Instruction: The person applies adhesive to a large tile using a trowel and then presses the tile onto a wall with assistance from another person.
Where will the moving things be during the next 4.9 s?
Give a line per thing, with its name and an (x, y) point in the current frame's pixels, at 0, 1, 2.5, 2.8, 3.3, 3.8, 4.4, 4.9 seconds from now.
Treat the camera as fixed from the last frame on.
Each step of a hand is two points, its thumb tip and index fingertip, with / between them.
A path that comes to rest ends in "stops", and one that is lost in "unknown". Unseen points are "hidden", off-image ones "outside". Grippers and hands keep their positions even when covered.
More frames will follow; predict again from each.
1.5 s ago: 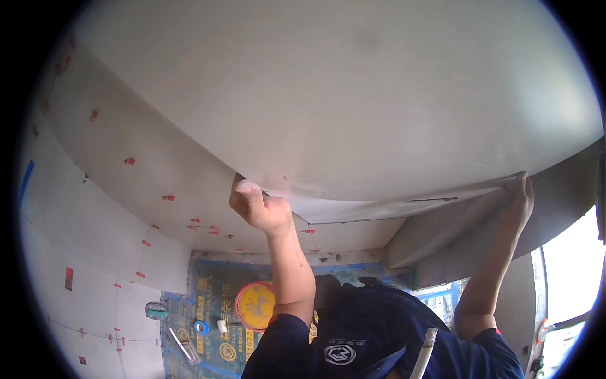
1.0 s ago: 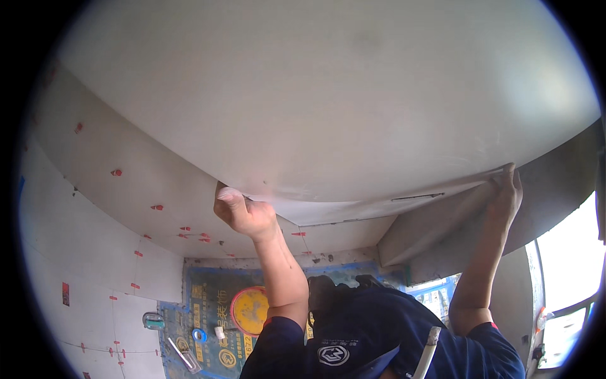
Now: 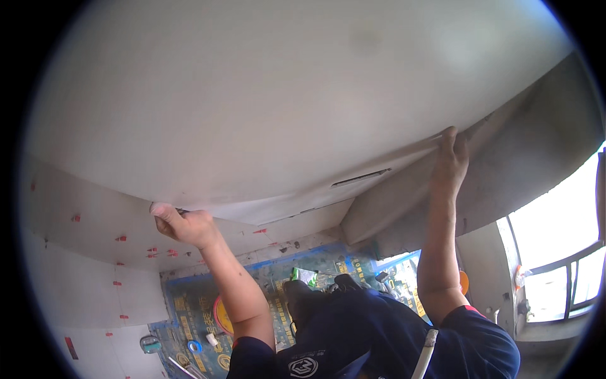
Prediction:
large beige tile with cutouts: (308, 128) (310, 109) (320, 83) (321, 75) (338, 64) (318, 76) (221, 125) (219, 127)
left hand: (150, 208)/(173, 198) (167, 141)/(186, 152) (208, 95)/(164, 113) (197, 99)/(160, 110) (196, 99)/(166, 108) (192, 102)/(175, 110) (200, 107)/(190, 103) (194, 106)/(183, 109)
right hand: (451, 127)/(448, 127) (350, 212)/(348, 191) (351, 183)/(367, 182) (361, 174)/(356, 185) (358, 179)/(364, 179) (367, 176)/(351, 190) unknown

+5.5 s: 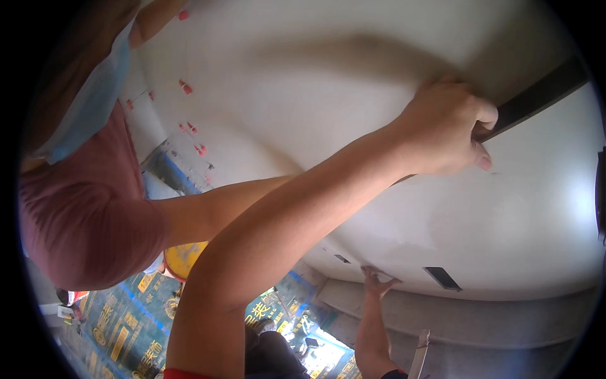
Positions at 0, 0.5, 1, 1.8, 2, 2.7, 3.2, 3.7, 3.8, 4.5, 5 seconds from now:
large beige tile with cutouts: (483, 208) (487, 209) (512, 194) (514, 185) (485, 177) (447, 189) (424, 197) (420, 234) (418, 237) (382, 231) (394, 226)
left hand: (483, 170)/(469, 144) (470, 159)/(450, 113) (457, 152)/(433, 122) (478, 129)/(472, 117) (478, 115)/(474, 114) (502, 154)/(480, 119) (353, 231)/(363, 215) (326, 206)/(328, 197) (326, 205)/(328, 197) (331, 212)/(334, 201) (335, 216)/(337, 202)
right hand: (400, 281)/(376, 272) (396, 278)/(380, 271) (388, 266)/(377, 259) (358, 274)/(360, 261) (378, 276)/(372, 269) (373, 265)/(387, 274) (379, 264)/(377, 270) (368, 254)/(389, 269) (366, 255)/(390, 269) (378, 260)/(398, 272) (379, 267)/(398, 277)

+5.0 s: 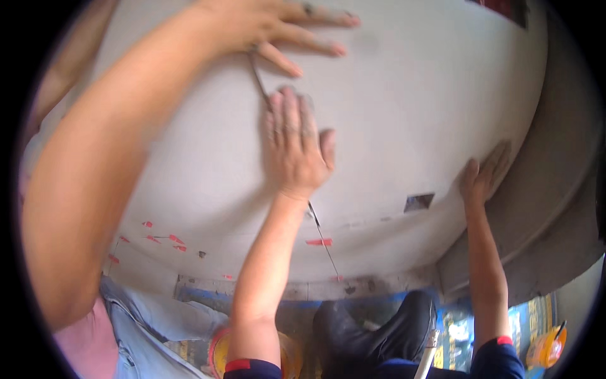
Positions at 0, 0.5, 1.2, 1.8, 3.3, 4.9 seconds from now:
large beige tile with cutouts: (407, 62) (391, 32) outside outside outside (475, 88)
left hand: (333, 132)/(301, 97) (290, 138)/(244, 128) (283, 122)/(279, 126) (290, 124)/(282, 126) (372, 107)/(352, 78) (357, 92)/(344, 64)
right hand: (471, 158)/(501, 143) (461, 151)/(493, 140) (458, 149)/(492, 138) (424, 136)/(467, 115) (409, 81)/(438, 48) (467, 157)/(494, 149)

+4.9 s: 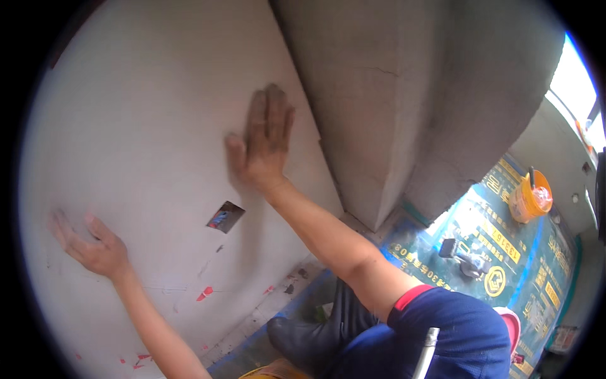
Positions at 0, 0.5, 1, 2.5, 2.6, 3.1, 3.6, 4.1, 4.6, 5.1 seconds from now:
large beige tile with cutouts: (133, 95) (105, 171) stops
gray and blue cordless tile vibrator: (466, 259) (466, 259) (463, 261) (290, 156) (288, 152) (292, 165) (293, 151) (282, 175) (282, 189) (235, 232)
right hand: (233, 134)/(262, 94) (393, 269)/(390, 261) (475, 252)/(464, 253) (280, 204)/(283, 191) (281, 208)/(284, 194) (282, 200)/(284, 191) (287, 218)/(287, 200) (277, 197)/(280, 194) (280, 207)/(287, 209) (247, 224)/(262, 211)

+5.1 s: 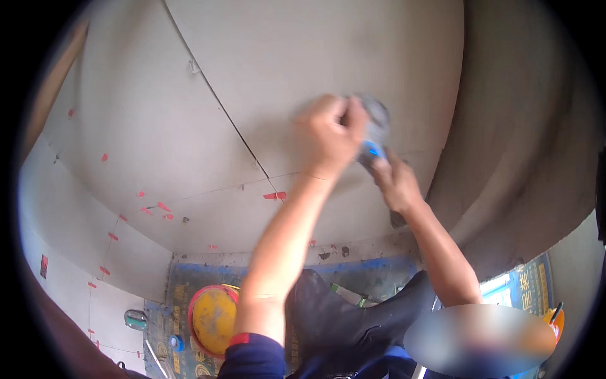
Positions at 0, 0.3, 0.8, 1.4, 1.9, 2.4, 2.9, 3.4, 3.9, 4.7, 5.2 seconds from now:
gray and blue cordless tile vibrator: (373, 147) (305, 136) (293, 125) (410, 238) (461, 164) hidden hidden hidden hidden hidden hidden
left hand: (353, 100)/(343, 118) (267, 100)/(266, 121) (244, 89)/(247, 106) (338, 31)/outside (312, 35)/(272, 11) unknown
right hand: (371, 157)/(377, 163) (305, 147)/(327, 153) (288, 141)/(308, 146) (422, 244)/(407, 256) (481, 165)/(452, 197) unknown

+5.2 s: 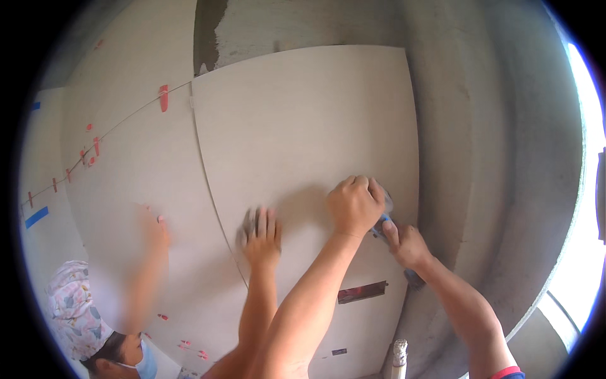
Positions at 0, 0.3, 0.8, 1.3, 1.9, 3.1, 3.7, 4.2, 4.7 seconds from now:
gray and blue cordless tile vibrator: (384, 220) (387, 199) (367, 185) (318, 205) (293, 171) (365, 175) (374, 120) (341, 167) (335, 175)
left hand: (371, 181)/(365, 194) (372, 157)/(365, 170) (347, 149)/(341, 159) (288, 181)/(288, 193) (264, 133)/(264, 145) (359, 127)/(352, 135) (368, 71)/(358, 79) (321, 130)/(314, 138) (314, 132)/(309, 145)
right hand: (386, 222)/(392, 239) (389, 198)/(395, 221) (369, 186)/(379, 209) (318, 211)/(340, 223) (290, 160)/(318, 184) (371, 169)/(368, 197) (385, 111)/(381, 149) (344, 165)/(349, 186) (338, 167)/(354, 193)

